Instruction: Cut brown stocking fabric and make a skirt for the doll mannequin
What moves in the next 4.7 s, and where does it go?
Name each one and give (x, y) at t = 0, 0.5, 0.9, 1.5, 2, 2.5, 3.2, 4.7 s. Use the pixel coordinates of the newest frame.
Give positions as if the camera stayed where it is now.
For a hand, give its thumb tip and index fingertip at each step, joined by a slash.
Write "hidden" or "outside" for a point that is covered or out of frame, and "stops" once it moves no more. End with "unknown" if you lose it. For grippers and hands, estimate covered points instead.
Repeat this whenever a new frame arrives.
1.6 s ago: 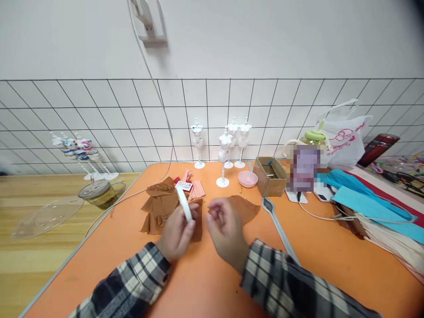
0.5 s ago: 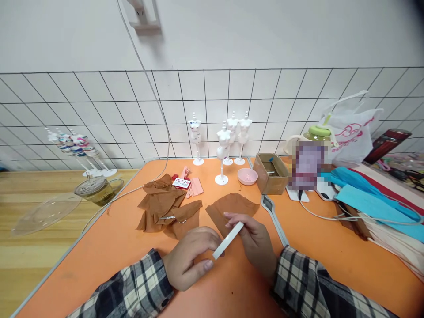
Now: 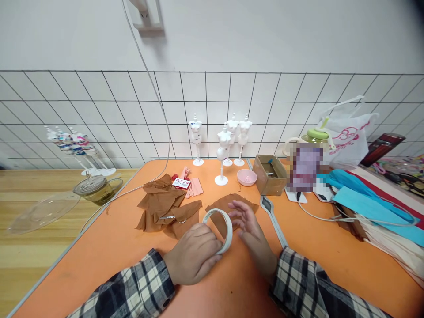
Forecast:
white tape roll: (217, 231) (212, 226) (211, 225) (200, 213) (207, 223) (206, 229) (197, 212) (268, 208)
white tape strip: hidden hidden hidden (231, 211) hidden hidden (249, 209) (282, 191)
left hand: (219, 256)/(220, 256) (214, 243)/(217, 244) (215, 246)/(217, 243) (199, 224)/(198, 230) (211, 239)/(209, 242) (213, 241)/(209, 247) (197, 226)/(200, 229) (221, 263)/(234, 240)
right hand: (234, 227)/(230, 206) (223, 232)/(228, 219) (233, 220)/(235, 224) (265, 195)/(265, 200) (229, 242)/(222, 216) (226, 248)/(220, 248) (239, 241)/(235, 241) (270, 216)/(268, 190)

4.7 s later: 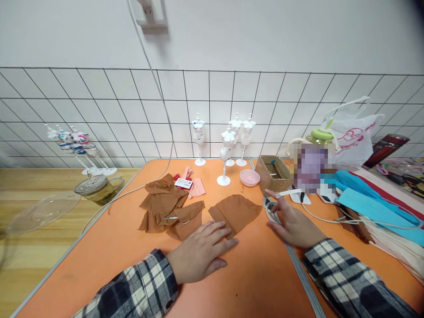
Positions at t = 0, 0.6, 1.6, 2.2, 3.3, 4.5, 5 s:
white tape roll: (274, 210) (289, 214) stops
white tape strip: (287, 193) hidden (212, 198) (215, 201) (217, 225) (220, 199) (220, 202)
left hand: (226, 265)/(239, 242) (223, 218)/(229, 216) (209, 196)/(209, 206) (218, 204)/(218, 217) (217, 203)/(216, 212) (219, 191)/(222, 183) (223, 200)/(224, 205)
right hand: (274, 218)/(273, 191) (266, 207)/(258, 203) (216, 198)/(212, 194) (220, 201)/(218, 201) (220, 207)/(223, 210) (233, 193)/(231, 197) (225, 198)/(227, 193)

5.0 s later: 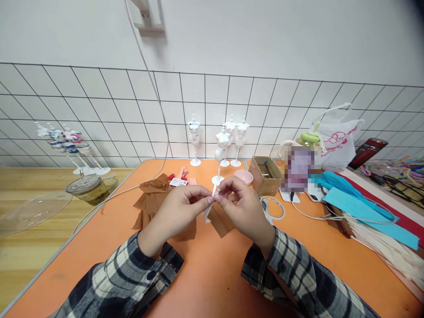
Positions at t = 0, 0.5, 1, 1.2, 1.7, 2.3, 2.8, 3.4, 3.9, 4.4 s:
white tape strip: (212, 200) (212, 202) (215, 209) (217, 203) (214, 207) (214, 199) (213, 198) (214, 190) (216, 197) (216, 198)
left hand: (216, 198)/(216, 202) (214, 195)/(215, 203) (216, 191)/(221, 195) (216, 190)/(220, 193) (216, 193)/(220, 195) (216, 193)/(217, 185) (215, 191)/(215, 183) (215, 194)/(214, 177) (212, 189)/(212, 176) (217, 194)/(218, 201)
right hand: (217, 196)/(219, 191) (215, 193)/(217, 195) (222, 193)/(227, 181) (218, 192)/(220, 190) (217, 200)/(214, 199) (215, 193)/(216, 194) (220, 200)/(214, 195) (216, 193)/(215, 189) (221, 192)/(218, 193) (217, 195)/(218, 197)

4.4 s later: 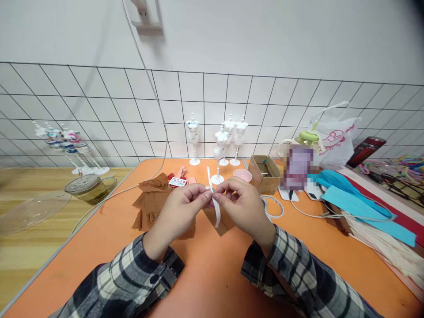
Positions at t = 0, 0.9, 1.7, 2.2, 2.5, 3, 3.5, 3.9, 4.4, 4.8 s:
white tape strip: (214, 197) (215, 195) (185, 181) (143, 165) (143, 166) (141, 166) (149, 167) (151, 167) (164, 172) (173, 176)
fan-shaped brown fabric piece: (223, 222) (223, 222) (221, 287) (206, 202) (200, 186) (194, 195) (194, 195) (194, 195) (196, 195) (201, 199)
left hand: (215, 193)/(217, 199) (217, 193)/(216, 191) (185, 176)/(185, 176) (131, 154)/(126, 152) (130, 152)/(124, 150) (127, 156)/(122, 152) (140, 159)/(136, 154) (144, 160)/(140, 156) (160, 168)/(157, 163) (173, 175)/(172, 172)
right hand: (216, 194)/(216, 196) (215, 190)/(216, 183) (233, 288)/(210, 272) (207, 214)/(207, 201) (196, 195)/(199, 188) (192, 206)/(188, 201) (179, 222)/(180, 207) (184, 210)/(184, 205) (192, 206)/(187, 207) (213, 194)/(205, 191)

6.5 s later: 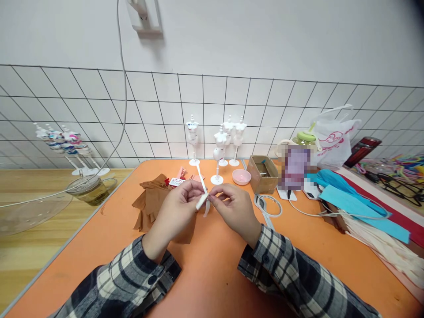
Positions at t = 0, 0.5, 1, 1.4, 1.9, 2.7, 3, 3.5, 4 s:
left hand: (212, 195)/(206, 193) (211, 194)/(207, 190) (210, 193)/(205, 188) (211, 197)/(205, 187) (209, 191)/(203, 182) (203, 188)/(198, 181) (196, 185)/(192, 179) (210, 199)/(210, 206) (208, 196)/(211, 196)
right hand: (211, 197)/(209, 197) (209, 195)/(210, 196) (210, 195)/(216, 184) (208, 199)/(207, 198) (209, 198)/(214, 188) (205, 201)/(204, 189) (209, 199)/(207, 187) (209, 199)/(212, 186) (210, 196)/(210, 190)

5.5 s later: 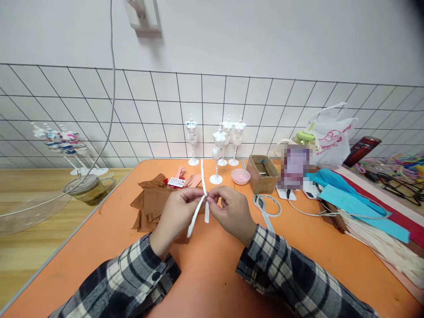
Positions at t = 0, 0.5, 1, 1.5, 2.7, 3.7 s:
left hand: (210, 199)/(211, 196) (209, 194)/(210, 193) (207, 194)/(210, 196) (208, 192)/(207, 188) (209, 196)/(211, 185) (208, 196)/(209, 200)
right hand: (210, 200)/(209, 201) (212, 197)/(211, 198) (213, 195)/(210, 197) (211, 200)/(211, 185) (217, 195)/(212, 196) (211, 195)/(212, 189)

